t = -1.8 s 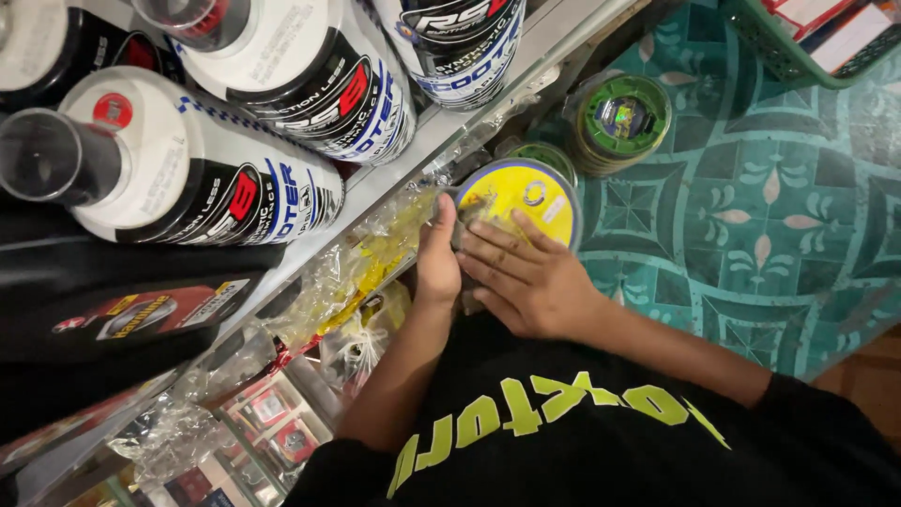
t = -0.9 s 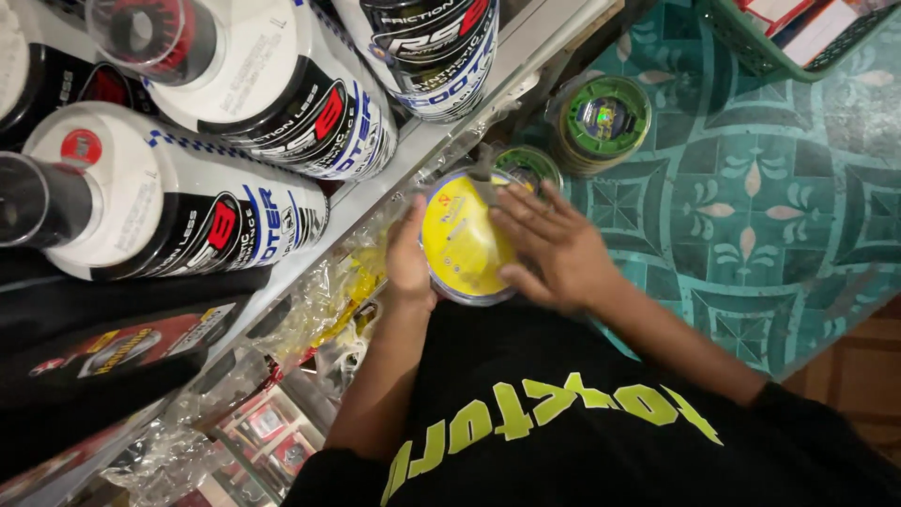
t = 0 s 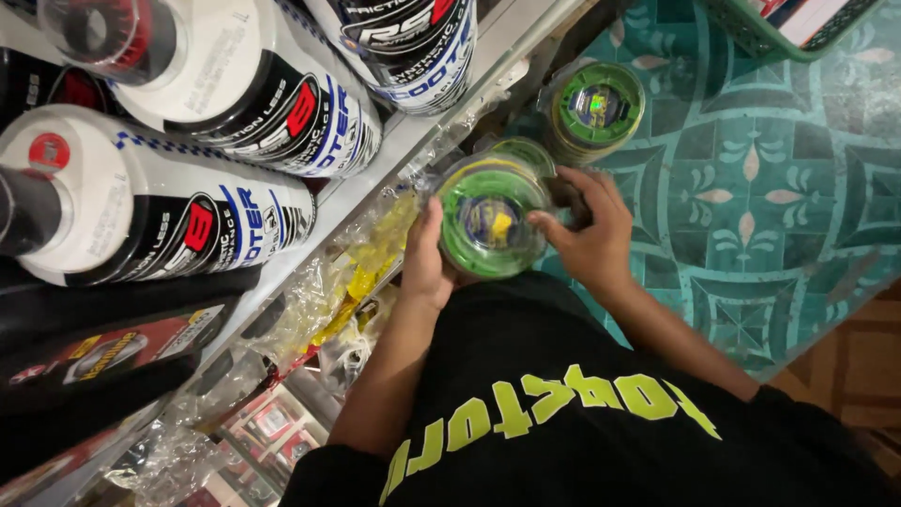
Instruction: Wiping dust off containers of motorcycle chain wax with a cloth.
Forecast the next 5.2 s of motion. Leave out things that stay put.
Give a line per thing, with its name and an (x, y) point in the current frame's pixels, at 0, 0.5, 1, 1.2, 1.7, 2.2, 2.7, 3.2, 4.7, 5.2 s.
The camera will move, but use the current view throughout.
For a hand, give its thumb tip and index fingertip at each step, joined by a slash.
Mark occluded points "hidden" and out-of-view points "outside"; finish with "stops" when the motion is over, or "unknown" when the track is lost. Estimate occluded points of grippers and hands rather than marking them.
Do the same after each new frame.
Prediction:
round green and yellow plastic container: (491, 218) (483, 226) (478, 242) (474, 249) (459, 240) (491, 235) (511, 183) (511, 184) (511, 176) (511, 176)
round green and yellow plastic container: (598, 106) (598, 106) (598, 106) (598, 106) (598, 106) (598, 106) (598, 106) (598, 106) (460, 243) (467, 249)
small gray cloth: (566, 200) (532, 236) (461, 270) (480, 247) (516, 252) hidden hidden hidden hidden (469, 269)
left hand: (438, 199)/(462, 191) (439, 201)/(451, 199) (449, 212)/(451, 221) (449, 216)/(451, 229) (417, 206)/(433, 219) (457, 207)/(462, 203) (414, 309)/(412, 311) (421, 313)/(417, 316) (408, 239)/(446, 221) (395, 252)/(453, 223)
right hand: (533, 213)/(559, 173) (516, 244)/(528, 215) (477, 269)/(477, 263) (493, 250)/(489, 241) (517, 250)/(523, 247) (489, 295)/(489, 206) (494, 224)/(521, 159) (492, 232)/(516, 162) (483, 292)/(480, 201) (486, 268)/(465, 259)

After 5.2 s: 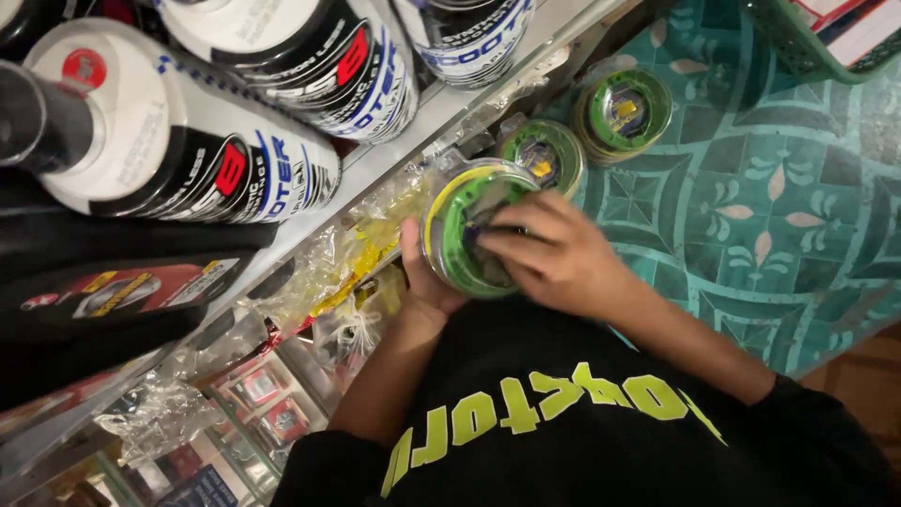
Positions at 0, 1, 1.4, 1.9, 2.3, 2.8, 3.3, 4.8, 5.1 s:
round green and yellow plastic container: (483, 228) (523, 237) (518, 239) (525, 233) (522, 237) (527, 240) (534, 252) (485, 218) (507, 236)
small gray cloth: (489, 246) (560, 206) (559, 216) (550, 212) (559, 220) (566, 232) (567, 260) (554, 270) (572, 251)
left hand: (407, 224)/(468, 202) (529, 272)/(528, 180) (518, 271)/(518, 185) (536, 285)/(533, 190) (539, 305)/(536, 188) (539, 319)/(545, 191) (540, 333)/(550, 195) (550, 275)/(476, 171) (558, 314)/(504, 186)
right hand: (506, 247)/(486, 235) (533, 197)/(538, 184) (531, 220)/(532, 201) (547, 222)/(549, 210) (548, 232)/(552, 218) (553, 240)/(557, 224) (550, 262)/(559, 232) (553, 269)/(568, 290) (550, 262)/(565, 240)

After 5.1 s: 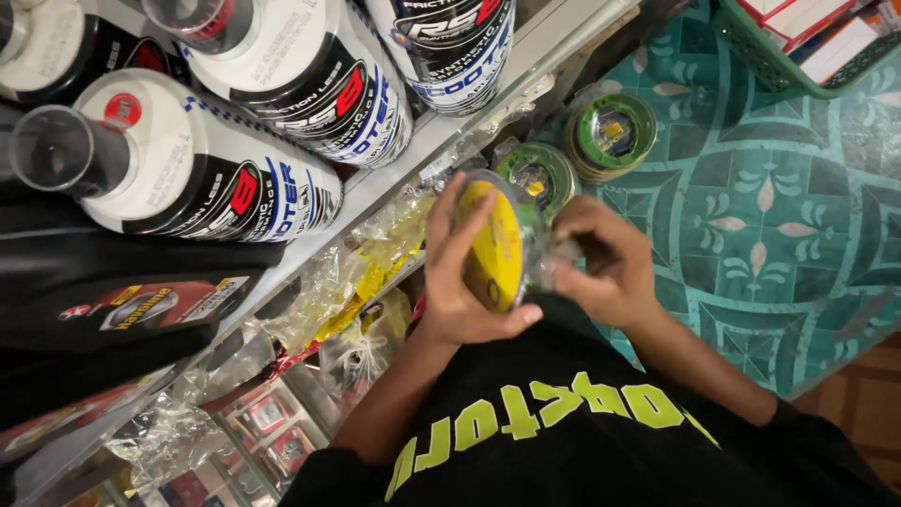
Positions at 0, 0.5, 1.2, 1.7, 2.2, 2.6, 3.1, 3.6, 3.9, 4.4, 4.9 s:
round green and yellow plastic container: (498, 242) (508, 241) (486, 257) (490, 251) (493, 234) (536, 248) (529, 234) (529, 256) (531, 260) (522, 265) (522, 267)
small gray cloth: (563, 259) (557, 245) (548, 224) (516, 237) (518, 257) (596, 195) (494, 251) (511, 266) (515, 259) (533, 227) (532, 250)
left hand: (550, 317)/(496, 198) (510, 296)/(511, 196) (431, 259)/(482, 204) (427, 230)/(477, 221) (451, 227)/(474, 181) (436, 228)/(482, 212) (455, 218)/(483, 205) (474, 213)/(500, 208) (480, 213)/(504, 212) (482, 218)/(502, 223) (493, 220)/(510, 231)
right hand: (543, 270)/(556, 250) (525, 290)/(507, 272) (544, 233)/(542, 213) (509, 237)/(506, 232) (481, 300)/(522, 218) (606, 228)/(582, 177) (486, 266)/(481, 247) (505, 265)/(479, 253) (504, 261)/(478, 248) (511, 252)/(488, 239) (513, 255)/(488, 245)

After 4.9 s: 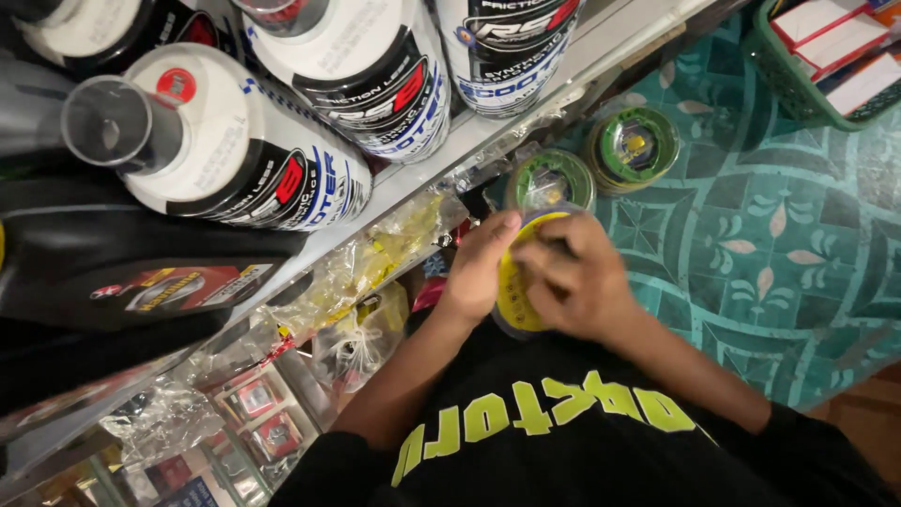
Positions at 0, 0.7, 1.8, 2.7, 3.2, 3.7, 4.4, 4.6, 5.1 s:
round green and yellow plastic container: (542, 269) (547, 280) (541, 277) (523, 251) (538, 248) (545, 233) (537, 245) (521, 243) (521, 252)
small gray cloth: (556, 253) (574, 268) (572, 263) (572, 249) (573, 242) (617, 224) hidden hidden hidden
left hand: (517, 220)/(531, 232) (526, 228)/(545, 228) (512, 231)/(538, 233) (449, 211)/(476, 220) (476, 195)/(493, 200) (467, 195)/(488, 209) (506, 244)/(488, 219) (497, 241)/(479, 215) (512, 249)/(492, 207)
right hand: (536, 257)/(512, 245) (529, 250)/(545, 254) (535, 231)/(544, 235) (501, 320)/(480, 253) (486, 338)/(487, 223) (554, 239)/(574, 208) (532, 250)/(521, 207) (517, 251)/(514, 202) (508, 274)/(527, 189)

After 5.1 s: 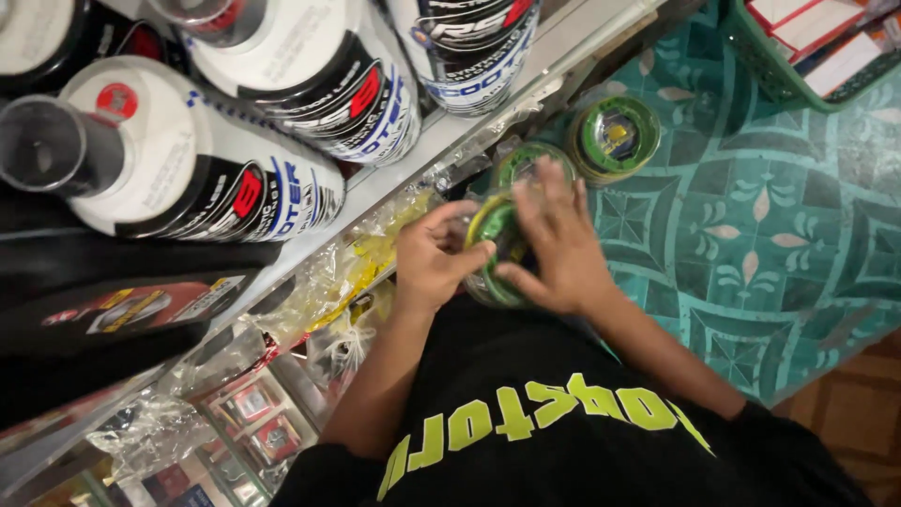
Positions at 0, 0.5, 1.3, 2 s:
round green and yellow plastic container: (505, 251) (508, 243) (503, 247) (534, 193)
left hand: (496, 248)/(474, 206) (502, 225)/(479, 204) (451, 209)/(503, 204) (491, 354)/(505, 315)
right hand: (493, 274)/(508, 187) (481, 317)/(510, 186) (487, 310)/(515, 185) (525, 239)/(555, 160)

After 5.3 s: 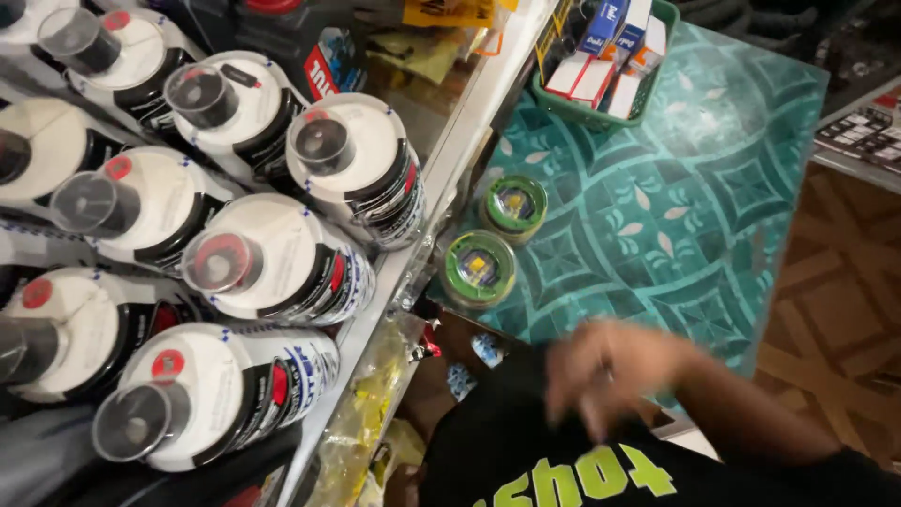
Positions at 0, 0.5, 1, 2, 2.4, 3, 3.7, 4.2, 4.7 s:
round green and yellow plastic container: (515, 203) (515, 203) (515, 203) (522, 206) (539, 194) (465, 286) (479, 297) (513, 309) (506, 294)
right hand: (564, 399)/(552, 394) (617, 401)/(596, 416) (569, 371)/(570, 388) (536, 212)/(554, 221) (554, 200)/(565, 213) (505, 301)/(518, 290) (477, 315)/(463, 237) (499, 257)/(476, 221) (520, 229)/(511, 215)

